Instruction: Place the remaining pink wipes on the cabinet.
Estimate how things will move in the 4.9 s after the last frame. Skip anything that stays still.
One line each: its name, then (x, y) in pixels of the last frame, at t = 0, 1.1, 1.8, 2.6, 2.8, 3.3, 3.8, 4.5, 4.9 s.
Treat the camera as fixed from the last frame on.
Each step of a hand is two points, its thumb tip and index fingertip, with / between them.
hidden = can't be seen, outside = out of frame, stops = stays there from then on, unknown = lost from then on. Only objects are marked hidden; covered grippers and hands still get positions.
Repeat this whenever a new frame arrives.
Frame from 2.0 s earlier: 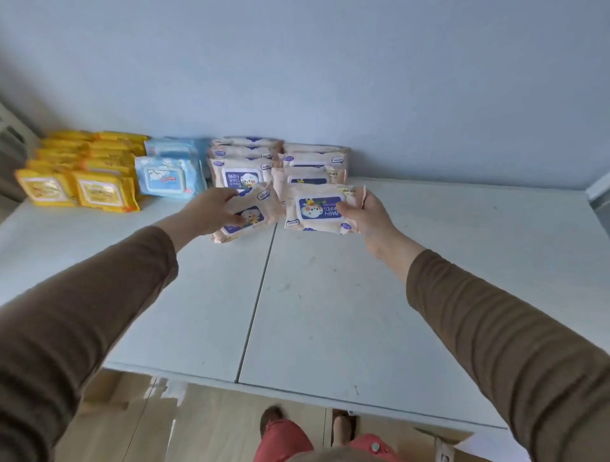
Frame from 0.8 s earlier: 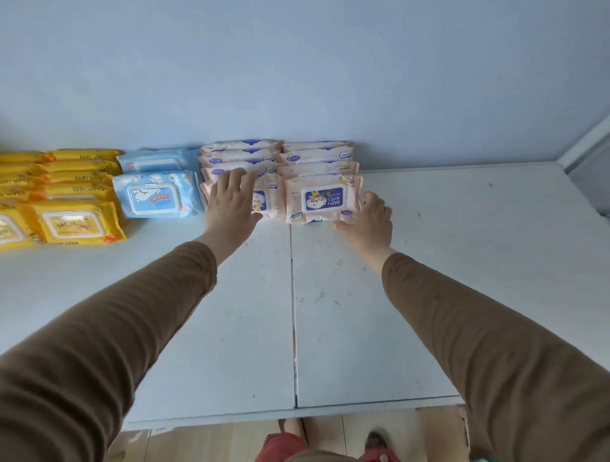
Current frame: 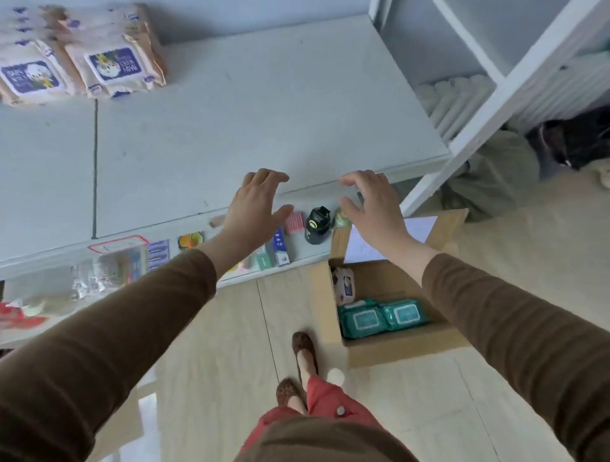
pink baby wipes pack: hidden (343, 277) (339, 279) (362, 283) (363, 286) (244, 272) (46, 190) (25, 81) (31, 83)
pink baby wipes pack: (344, 285) (344, 285) (354, 287) (393, 285) (405, 285) (328, 253) (155, 148) (111, 67) (113, 75)
left hand: (289, 207)/(285, 181) (357, 293)/(344, 288) (342, 284)/(337, 281) (358, 289)/(355, 282) (359, 292)/(356, 281) (245, 287)/(238, 269) (44, 196)/(31, 184) (31, 85)/(27, 60) (37, 88)/(15, 62)
right hand: (345, 199)/(344, 185) (372, 286)/(368, 276) (356, 286)/(355, 279) (397, 289)/(400, 285) (406, 289)/(406, 283) (341, 265)/(334, 246) (178, 159)/(170, 137) (117, 77)/(126, 59) (116, 81)/(148, 57)

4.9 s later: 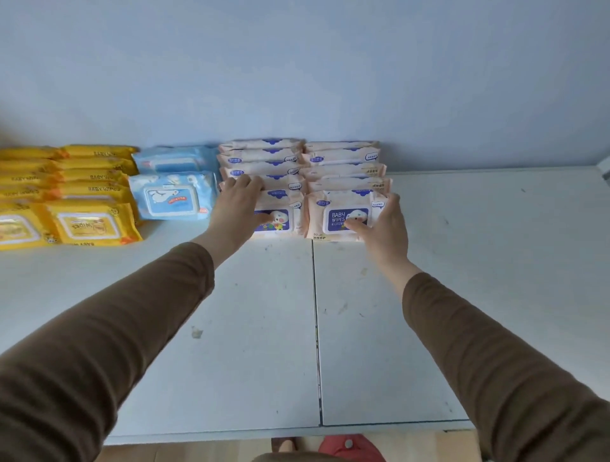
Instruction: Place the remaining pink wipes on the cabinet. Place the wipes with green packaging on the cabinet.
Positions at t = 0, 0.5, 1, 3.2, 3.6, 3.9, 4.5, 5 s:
cardboard box with paper sign: outside outside outside hidden hidden hidden (547, 454) (547, 454)
left hand: (273, 219)/(261, 193) (278, 231)/(275, 200) (476, 356)/(483, 323) unknown
right hand: (345, 221)/(380, 200) (377, 255)/(403, 233) (568, 411)/(569, 383) unknown

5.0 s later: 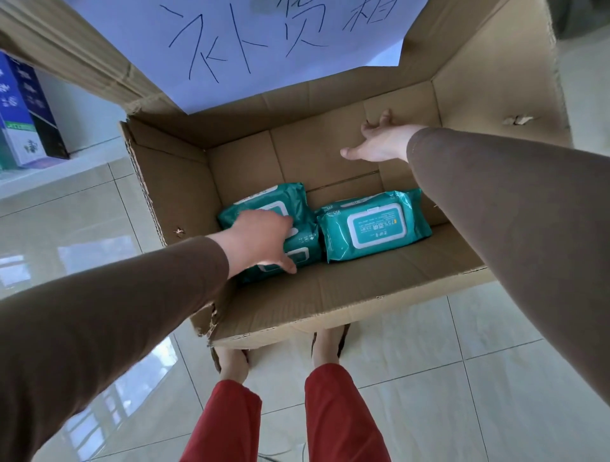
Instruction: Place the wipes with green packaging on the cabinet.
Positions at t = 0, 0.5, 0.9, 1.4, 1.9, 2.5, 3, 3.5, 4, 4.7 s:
green wipes pack: (281, 255) (272, 208) (271, 152) stops
green wipes pack: (374, 226) (374, 226) (374, 226) (374, 226) (366, 226) (356, 224) (356, 220) (360, 202) stops
left hand: (298, 270)/(282, 234) (286, 214)/(289, 177) (287, 161)/(279, 139) (285, 157)/(273, 132) (286, 157)/(273, 130) (286, 159)/(273, 133) (289, 161)/(277, 129) (288, 161)/(277, 130) (287, 159)/(276, 125) (286, 158)/(274, 127)
right hand: (343, 152)/(370, 125) (347, 154)/(367, 125) (348, 153)/(366, 125) (360, 177)/(384, 166) (373, 223)/(400, 197) (359, 215)/(371, 211) (357, 209)/(369, 205) (363, 193)/(367, 191) stops

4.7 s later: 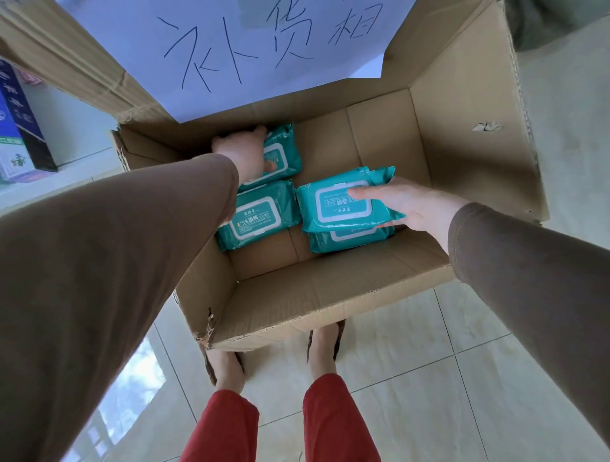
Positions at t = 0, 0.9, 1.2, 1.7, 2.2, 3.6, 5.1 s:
green wipes pack: (263, 159) (264, 158) (262, 160) (261, 161) (260, 160) (263, 164) (221, 175)
green wipes pack: (346, 201) (347, 202) (347, 204) (345, 203) (345, 203) (348, 198) (363, 185)
left hand: (275, 165)/(262, 136) (274, 164)/(261, 136) (274, 166)/(261, 138) (271, 167)/(260, 138) (272, 167)/(260, 137) (274, 166)/(267, 138) (238, 183)/(220, 131)
right hand: (347, 197)/(352, 193) (349, 196)/(355, 196) (349, 196)/(357, 198) (348, 196)/(359, 198) (347, 196)/(360, 201) (352, 190)/(364, 195) (367, 166)/(384, 178)

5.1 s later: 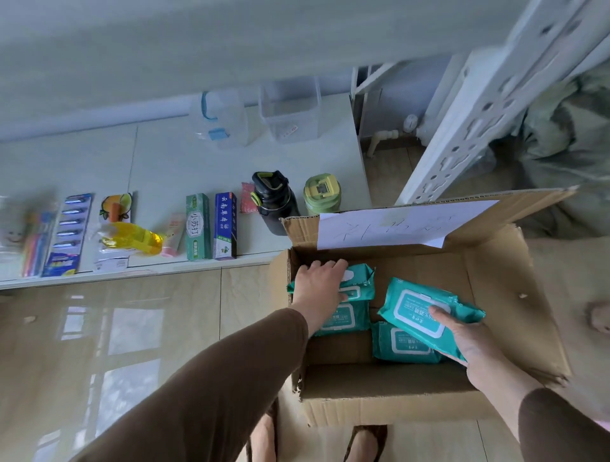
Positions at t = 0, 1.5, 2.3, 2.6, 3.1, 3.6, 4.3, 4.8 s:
green wipes pack: (335, 286) outside outside outside outside stops
green wipes pack: (426, 315) outside outside outside outside stops
left hand: (346, 293)/(344, 263) outside outside outside outside outside (356, 338)/(355, 303) (351, 328)/(346, 290)
right hand: (429, 304)/(439, 314) outside outside outside outside unknown

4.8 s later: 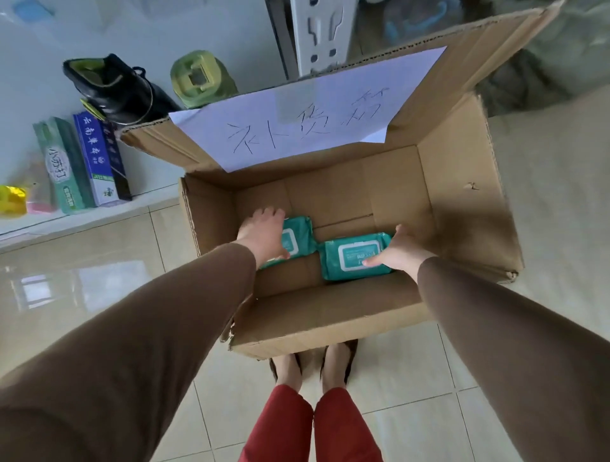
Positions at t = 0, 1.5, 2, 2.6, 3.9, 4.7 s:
green wipes pack: (286, 241) (27, 264) hidden hidden hidden hidden
green wipes pack: (356, 257) (200, 290) hidden hidden hidden hidden
left hand: (289, 257)/(280, 215) outside unknown
right hand: (362, 265)/(396, 233) (191, 299)/(257, 203) unknown

